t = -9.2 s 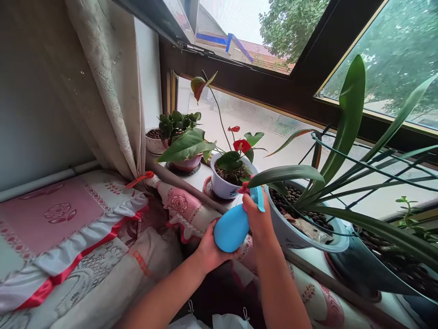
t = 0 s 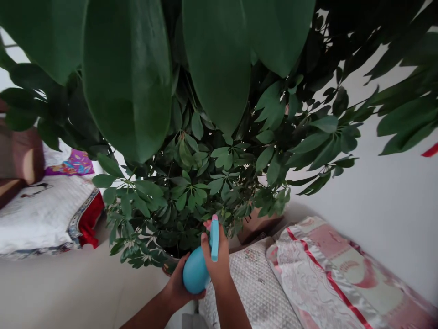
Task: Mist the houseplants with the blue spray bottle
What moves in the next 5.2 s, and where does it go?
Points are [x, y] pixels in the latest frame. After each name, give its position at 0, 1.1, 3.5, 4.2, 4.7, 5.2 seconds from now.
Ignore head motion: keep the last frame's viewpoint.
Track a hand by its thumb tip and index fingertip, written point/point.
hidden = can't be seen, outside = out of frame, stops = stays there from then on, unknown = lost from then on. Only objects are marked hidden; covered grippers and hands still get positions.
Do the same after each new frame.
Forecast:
blue spray bottle: [199, 265] [235, 253] [289, 261] [268, 280] [265, 295] [249, 289]
left hand: [193, 252]/[203, 260] [252, 225]/[254, 210] [339, 241]/[354, 238] [298, 256]/[305, 253] [290, 270]/[294, 259] [258, 267]/[262, 254]
right hand: [206, 235]/[206, 224] [253, 250]/[230, 234] [300, 253]/[274, 230] [273, 272]/[260, 255] [270, 281]/[258, 263] [255, 276]/[242, 269]

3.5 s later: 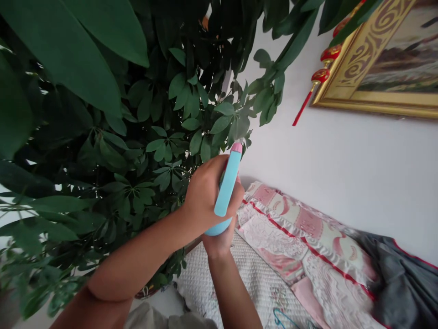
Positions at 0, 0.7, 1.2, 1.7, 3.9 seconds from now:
blue spray bottle: [220, 210] [218, 234] [220, 246] [211, 251] [197, 259]
left hand: [233, 181]/[238, 175] [229, 206]/[232, 201] [231, 220]/[233, 211] [215, 232]/[216, 220] [189, 253]/[200, 256]
right hand: [232, 204]/[215, 196] [224, 229]/[213, 221] [225, 236]/[214, 228] [215, 239]/[204, 240] [198, 232]/[201, 219]

